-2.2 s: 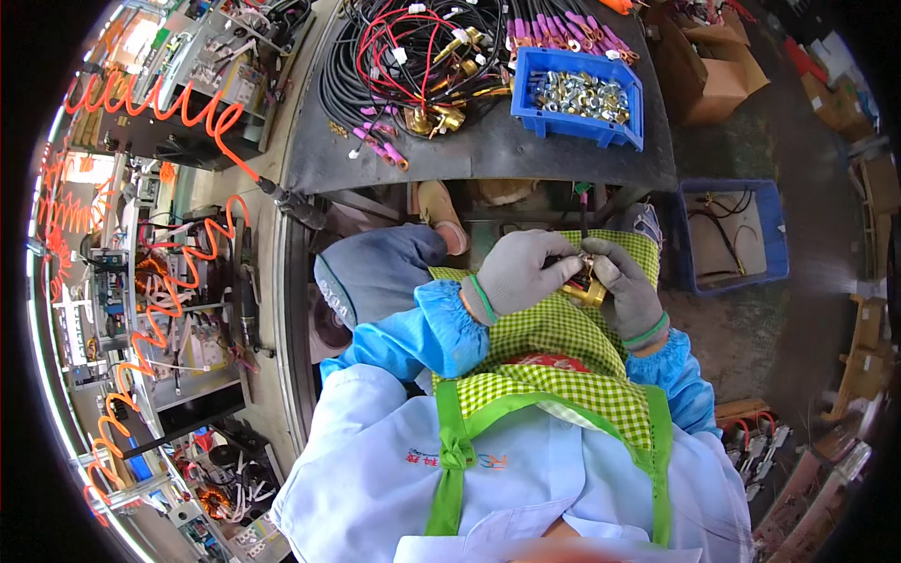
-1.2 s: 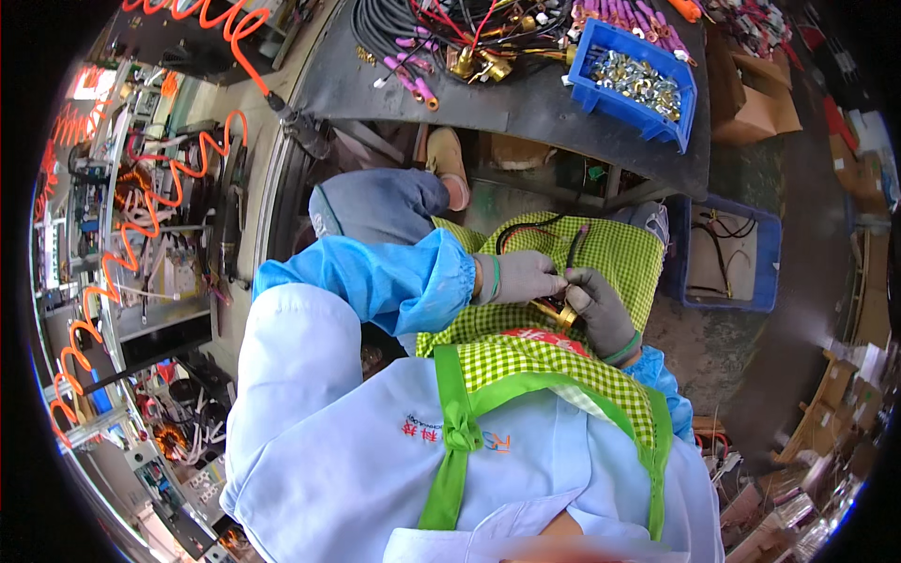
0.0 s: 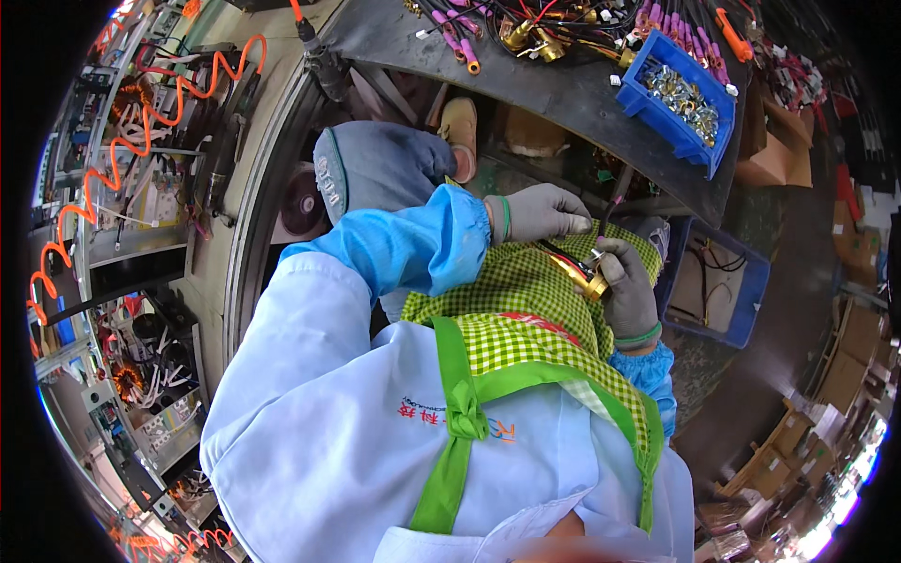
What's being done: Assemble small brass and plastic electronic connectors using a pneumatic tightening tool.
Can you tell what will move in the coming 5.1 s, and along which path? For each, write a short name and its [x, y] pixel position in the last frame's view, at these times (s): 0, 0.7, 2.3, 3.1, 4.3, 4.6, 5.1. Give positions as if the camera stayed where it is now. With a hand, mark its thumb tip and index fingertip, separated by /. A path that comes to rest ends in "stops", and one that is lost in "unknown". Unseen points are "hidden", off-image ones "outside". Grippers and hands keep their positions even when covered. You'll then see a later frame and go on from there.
brass connector with black cable and red wires: [588, 279] [592, 281] [559, 275] [602, 284] [602, 289] [602, 286] [604, 278]
left hand: [586, 227]/[586, 227] [606, 247]/[586, 249] [574, 256]/[568, 257] [614, 250]/[609, 233] [603, 269]/[606, 253] [604, 265]/[611, 247] [605, 248]/[608, 218]
right hand: [612, 254]/[598, 246] [617, 260]/[604, 250] [570, 263]/[567, 253] [623, 268]/[612, 256] [619, 268]/[612, 268] [627, 265]/[612, 264] [631, 256]/[617, 254]

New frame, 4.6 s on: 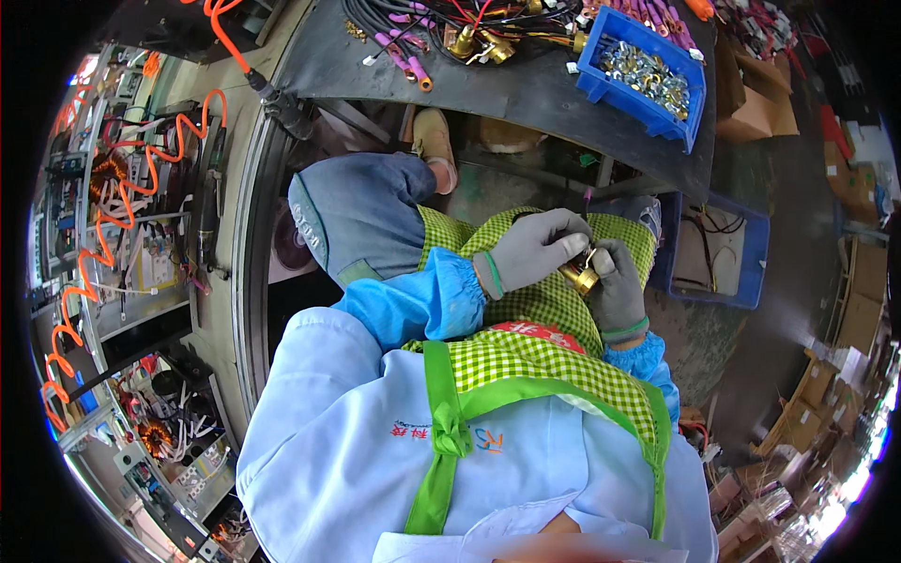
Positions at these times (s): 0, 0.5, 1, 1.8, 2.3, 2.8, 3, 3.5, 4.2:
brass connector with black cable and red wires: [581, 274] [582, 266] [528, 234] [387, 244] [350, 266] [330, 245] [335, 220] [351, 215] [359, 213]
pneumatic ratchet wrench with orange coiled hose: [207, 211] [207, 211] [207, 211] [207, 211] [233, 214] [259, 132] [329, 81] [405, 104] [408, 117]
left hand: [579, 253]/[584, 235] [576, 237]/[576, 206] [486, 228]/[487, 210] [378, 228]/[400, 210] [342, 255]/[363, 229] [313, 220]/[338, 209] [314, 194]/[340, 179] [330, 182]/[357, 174] [345, 183]/[371, 174]
right hand: [603, 250]/[590, 250] [604, 241]/[593, 240] [543, 212]/[535, 208] [245, 206]/[232, 190] [242, 221]/[236, 204] [263, 170]/[264, 129] [361, 122]/[332, 72] [431, 125]/[376, 90] [430, 121]/[398, 108]

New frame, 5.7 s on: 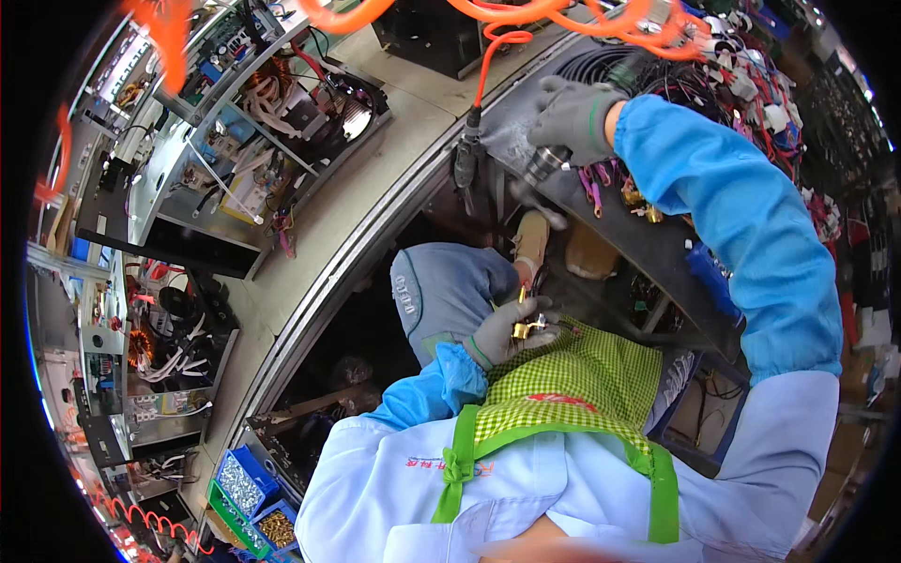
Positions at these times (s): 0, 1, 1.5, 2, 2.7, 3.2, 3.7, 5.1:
brass connector with black cable and red wires: [525, 327] [533, 292] [509, 270] [695, 293] [805, 412] hidden hidden hidden
pneumatic ratchet wrench with orange coiled hose: [550, 155] [540, 140] [452, 192] stops
open metal machine chassis on pallet: [232, 155] [232, 155] [232, 155] [232, 155] [232, 155] [226, 179] [245, 157] [262, 113]
left hand: [530, 299]/[548, 302] [533, 262]/[553, 264] [487, 234]/[525, 230] [562, 313]/[607, 293] [478, 265]/[488, 255] [146, 261]/[144, 257] [130, 240]/[142, 224] [181, 149]/[182, 141]
right hand: [577, 153]/[550, 137] [550, 148]/[528, 149] [521, 292]/[493, 243] [665, 308]/[698, 265] [800, 412]/[817, 395] [714, 134]/[710, 88] [494, 72]/[484, 44] [429, 77]/[423, 49]

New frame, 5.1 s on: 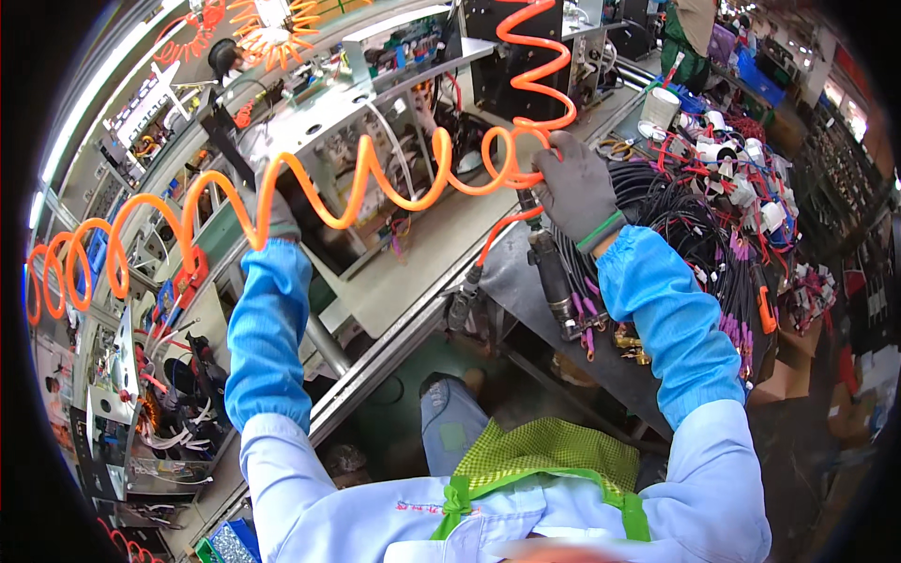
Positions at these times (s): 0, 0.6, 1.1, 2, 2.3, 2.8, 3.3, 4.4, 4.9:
pneumatic ratchet wrench with orange coiled hose: [550, 270] [550, 270] [550, 270] [550, 270] [550, 270] [550, 270] [567, 276] [539, 266] [591, 240]
open metal machine chassis on pallet: [359, 162] [485, 96] [474, 85] stops
open metal machine chassis with copper coil on pallet: [152, 408] [152, 408] [154, 416] [183, 350] [216, 308] [265, 236] stops
black pneumatic impact gun with orange coiled hose: [463, 307] [463, 307] [463, 307] [463, 307] [463, 307] [463, 307] [510, 264] [502, 268] [486, 259]
left hand: [271, 164]/[270, 156] [443, 104]/[412, 97] [266, 388]/[239, 389] [323, 335]/[285, 342] [378, 294]/[336, 285] [456, 227]/[416, 204] [526, 220]/[507, 201] [516, 228]/[514, 218] [499, 225]/[496, 217]
right hand: [554, 183]/[556, 161] [561, 179]/[558, 164] [579, 163]/[567, 148] [567, 174]/[550, 164] [553, 182]/[533, 165] [570, 234]/[568, 211] [549, 279]/[562, 260] [536, 282]/[547, 241] [578, 242]/[611, 201]

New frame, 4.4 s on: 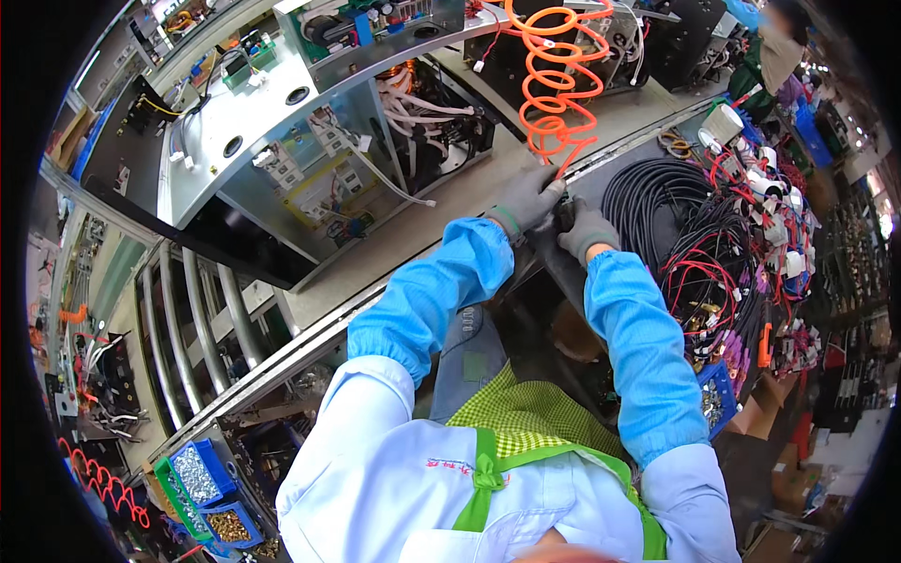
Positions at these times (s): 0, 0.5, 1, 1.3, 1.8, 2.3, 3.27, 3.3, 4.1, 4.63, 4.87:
pneumatic ratchet wrench with orange coiled hose: [572, 225] [628, 214] [628, 260] [685, 277] [673, 269] [694, 292] [672, 236] [673, 235] [672, 220] stops
black pneumatic impact gun with orange coiled hose: [535, 218] [523, 205] [528, 198] [526, 201] [557, 202] [540, 171] [513, 254] stops
brass connector with black cable and red wires: hidden hidden hidden hidden hidden hidden hidden hidden hidden [654, 310] [691, 286]
left hand: [559, 184]/[557, 173] [546, 177]/[543, 168] [552, 177]/[549, 171] [551, 182]/[549, 172] [603, 202]/[601, 188] [583, 163]/[577, 149] [645, 302]/[658, 268] [647, 289]/[658, 253] [644, 323]/[645, 300] [660, 311]/[661, 284] [696, 292]/[695, 262]
right hand: [562, 239]/[580, 203] [612, 213]/[651, 184] [618, 252]/[651, 217] [676, 293]/[705, 240] [669, 299]/[692, 238] [691, 326]/[698, 260] [663, 243]/[644, 226] [665, 243]/[646, 225] [714, 411]/[723, 384] [740, 418]/[746, 402] [751, 403]/[756, 390]

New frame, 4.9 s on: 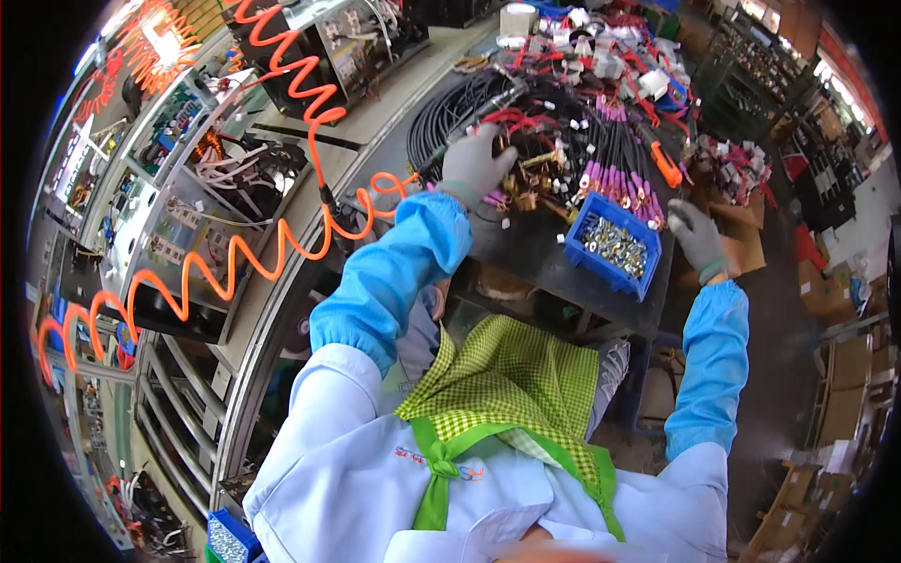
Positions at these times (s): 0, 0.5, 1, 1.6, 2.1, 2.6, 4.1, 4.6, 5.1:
brass connector with black cable and red wires: [504, 152] [500, 66] [476, 95] hidden hidden [580, 248] [751, 410] [686, 343] [692, 389]
left hand: [511, 152]/[494, 131] [487, 19]/[490, 14] [470, 81]/[471, 81] outside outside [574, 216]/[583, 200] [531, 183]/[520, 176] [518, 199]/[506, 187] [508, 180]/[506, 160]
right hand: [673, 219]/[672, 205] [612, 246]/[611, 228] [592, 222]/[581, 212] [611, 233]/[596, 224] [628, 228]/[617, 201] [619, 261]/[631, 251] [763, 422]/[770, 398] [714, 336]/[704, 320] [721, 385]/[715, 367]

